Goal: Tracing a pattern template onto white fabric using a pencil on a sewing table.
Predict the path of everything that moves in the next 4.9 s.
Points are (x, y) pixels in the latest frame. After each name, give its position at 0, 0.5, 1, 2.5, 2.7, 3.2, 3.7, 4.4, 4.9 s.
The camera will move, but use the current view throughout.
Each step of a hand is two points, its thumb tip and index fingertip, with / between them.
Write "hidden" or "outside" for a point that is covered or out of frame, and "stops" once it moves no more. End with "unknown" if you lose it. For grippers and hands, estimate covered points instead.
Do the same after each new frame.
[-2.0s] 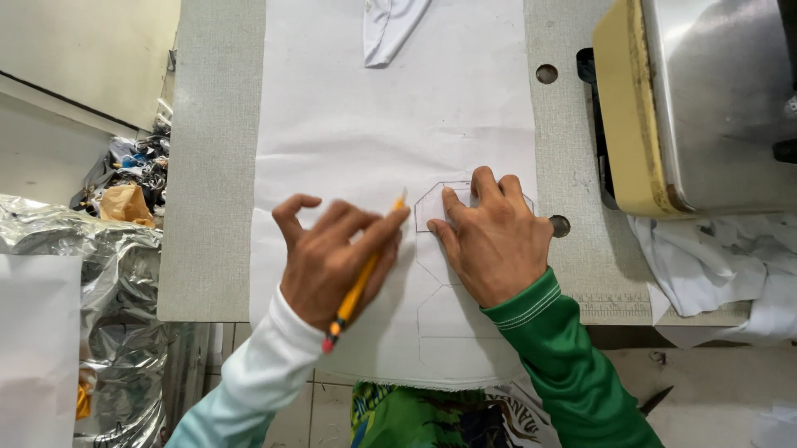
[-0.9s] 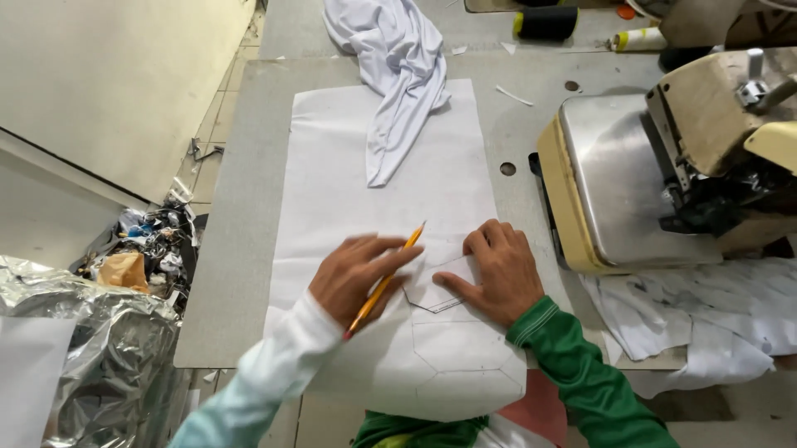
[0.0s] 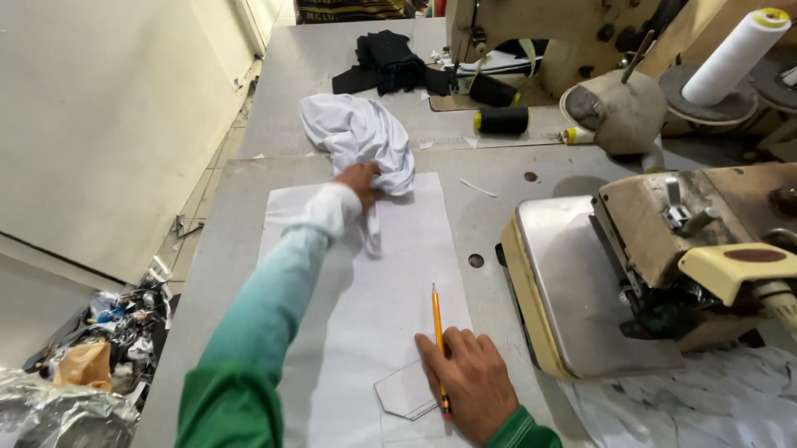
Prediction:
yellow pencil: (441, 351) (448, 333) outside (504, 418) (525, 432) (500, 402) (499, 399) (491, 403) (490, 407)
small paper pattern template: (415, 389) (410, 361) (434, 424) (443, 372) (441, 377) (440, 377) (435, 377) (434, 382) (431, 383)
crumpled white cloth: (360, 141) (363, 109) hidden hidden hidden hidden hidden hidden hidden
left hand: (378, 191)/(373, 166) (420, 250)/(415, 207) outside/(435, 412) (429, 399)/(428, 386) (430, 403)/(428, 389) (426, 403)/(430, 387) (417, 393)/(414, 377) (412, 399)/(412, 379) (411, 396)/(411, 379)
right hand: (432, 356)/(423, 337) (425, 343)/(439, 344) outside (473, 430)/(488, 400) (490, 425)/(504, 408) (480, 401)/(471, 383) (480, 394)/(470, 376) (467, 401)/(468, 381) (463, 394)/(464, 383)

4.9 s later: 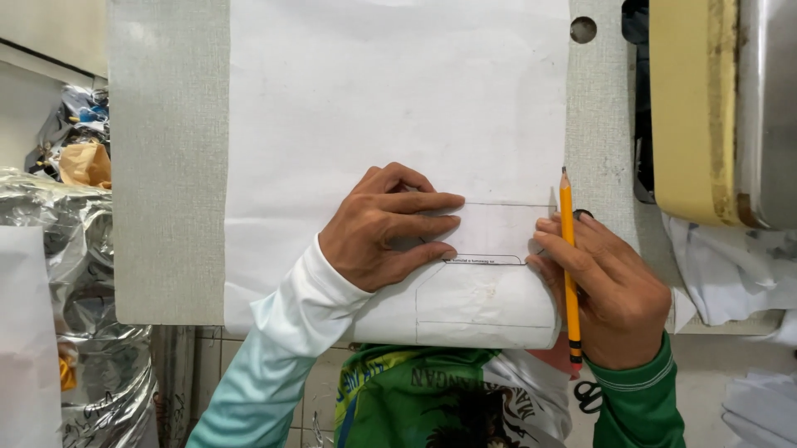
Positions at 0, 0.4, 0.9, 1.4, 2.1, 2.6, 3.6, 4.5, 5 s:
yellow pencil: (570, 271) (570, 268) (575, 266) (577, 264) (576, 261) (577, 263) (581, 273) (636, 313) (628, 318)
small paper pattern template: (486, 234) (487, 232) (494, 229) (496, 228) (495, 228) (496, 229) (511, 235) (505, 232) (501, 235)
left hand: (457, 248)/(457, 226) (456, 248)/(457, 222) (460, 247)/(461, 224) (462, 247)/(461, 224) (463, 245)/(464, 224) (463, 246)/(465, 224) (499, 242)/(540, 245) (459, 242)/(546, 247) (466, 245)/(544, 247)
right hand: (530, 251)/(536, 238) (530, 253)/(537, 235) (536, 250)/(544, 234) (536, 249)/(544, 234) (531, 250)/(546, 233) (532, 251)/(547, 234) (541, 259)/(556, 240) (603, 271)/(608, 249) (600, 276)/(597, 254)

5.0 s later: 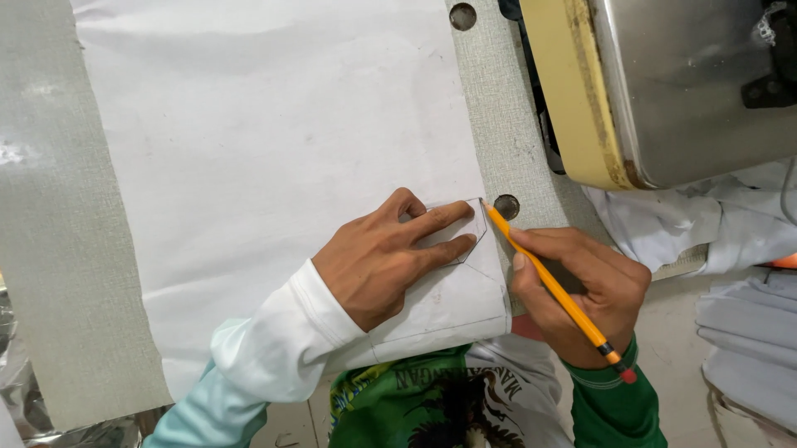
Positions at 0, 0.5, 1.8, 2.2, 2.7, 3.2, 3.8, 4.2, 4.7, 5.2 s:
yellow pencil: (557, 291) (574, 326) (566, 325) (646, 265) (596, 250) (596, 240) (617, 239) (640, 265) (506, 274) (503, 278)
left hand: (397, 254)/(470, 239) (399, 252)/(470, 240) (390, 256)/(470, 240) (395, 255)/(468, 239) (406, 252)/(471, 238) (411, 251)/(470, 238) (412, 249)/(471, 238) (414, 245)/(470, 237) (395, 249)/(474, 235) (454, 272)/(462, 233)
right hand: (525, 256)/(516, 236) (545, 289)/(525, 264) (543, 287)/(525, 261) (568, 259)/(562, 259) (515, 248)/(516, 252) (511, 244)/(517, 247) (531, 233)/(533, 236) (562, 231)/(561, 219) (486, 233)/(479, 228) (480, 235)/(473, 231)

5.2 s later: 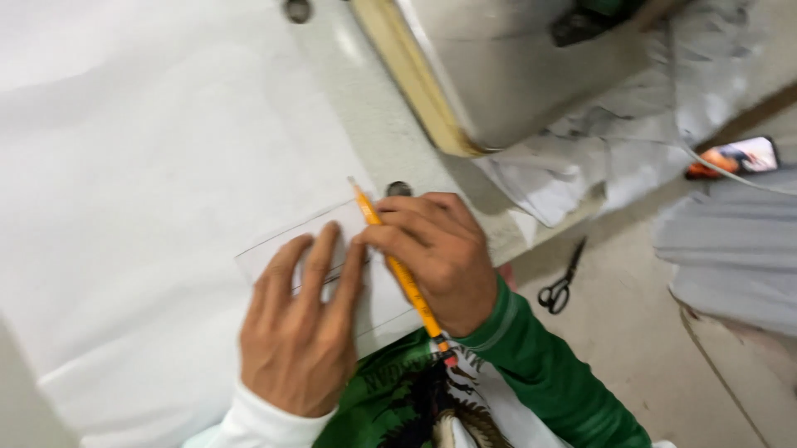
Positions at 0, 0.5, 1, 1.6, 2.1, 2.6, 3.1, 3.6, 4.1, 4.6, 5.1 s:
yellow pencil: (402, 274) (408, 263) (385, 191) (320, 197) (328, 199) (402, 177) (420, 194) (432, 186) (445, 191) (394, 217) (371, 232)
small paper pattern template: (308, 251) (301, 252) (305, 257) (314, 250) (317, 250) (315, 251) (316, 255) (315, 249) (318, 249) (322, 245) (328, 246)
left hand: (354, 280)/(354, 238) (387, 304)/(351, 238) (399, 312)/(348, 240) (400, 299)/(350, 244) (399, 296)/(353, 247) (399, 296)/(351, 242) (398, 296)/(351, 242) (401, 297)/(351, 239) (403, 296)/(353, 240) (388, 283)/(355, 239) (324, 255)/(325, 257)
right hand: (369, 236)/(362, 234) (375, 230)/(368, 229) (310, 226)/(301, 208) (270, 232)/(261, 222) (271, 230)/(275, 228) (334, 201)/(334, 196) (341, 203)/(355, 201) (357, 193)/(370, 190) (371, 191)/(382, 192) (347, 217)/(322, 184) (344, 240)/(314, 220)

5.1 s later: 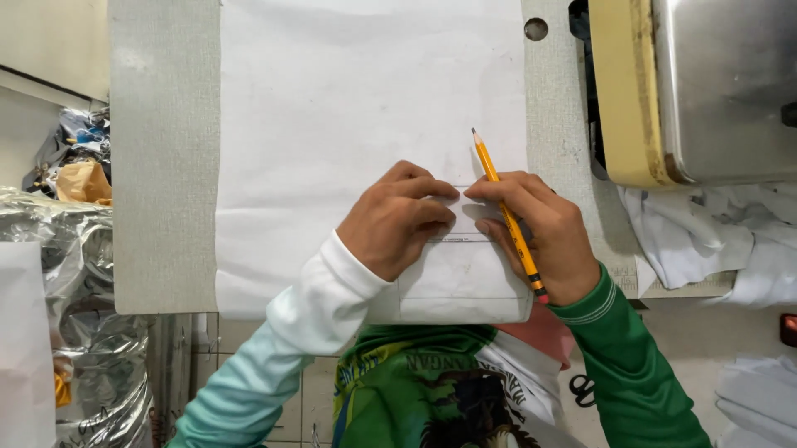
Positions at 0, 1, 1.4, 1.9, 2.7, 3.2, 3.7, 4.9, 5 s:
yellow pencil: (509, 217) (448, 261) (414, 253) (323, 276) (353, 270) (357, 275) (363, 299) (367, 268) (367, 278)
left hand: (450, 223)/(451, 225) (432, 216)/(448, 206) (431, 216)/(445, 209) (368, 223)/(363, 212) (383, 214)/(378, 207) (383, 220)/(383, 213) (386, 235)/(386, 227) (392, 210)/(391, 210) (391, 217)/(390, 218)
right hand: (481, 215)/(469, 187) (463, 231)/(457, 223) (458, 229)/(445, 214) (480, 217)/(412, 208) (468, 218)/(405, 203) (466, 218)/(403, 204) (475, 212)/(404, 202) stops

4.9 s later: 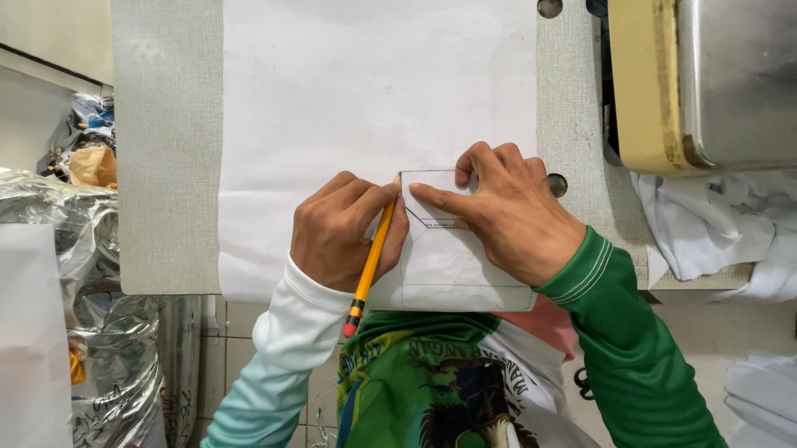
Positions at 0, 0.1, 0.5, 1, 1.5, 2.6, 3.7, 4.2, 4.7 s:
yellow pencil: (374, 255) (374, 265) (377, 291) (407, 297) (445, 312) (337, 246) (336, 247) (336, 245) (451, 262)
small paper pattern template: (466, 200) (464, 200) (465, 200) (464, 201) (462, 201) (461, 205) (468, 141) (450, 186) (469, 186)
left hand: (399, 196)/(398, 196) (398, 204)/(397, 205) (396, 224)/(396, 226) (404, 230)/(393, 254) (426, 245)/(414, 265) (373, 210)/(360, 179) (373, 212)/(347, 168) (379, 212)/(357, 158) (479, 212)/(492, 184)
right hand: (487, 201)/(414, 189) (485, 204)/(415, 189) (485, 200)/(415, 189) (480, 201)/(416, 189) (475, 203)/(415, 192) (475, 209)/(413, 191) (453, 133)/(495, 126) (447, 194)/(448, 159) (453, 304)/(463, 257)

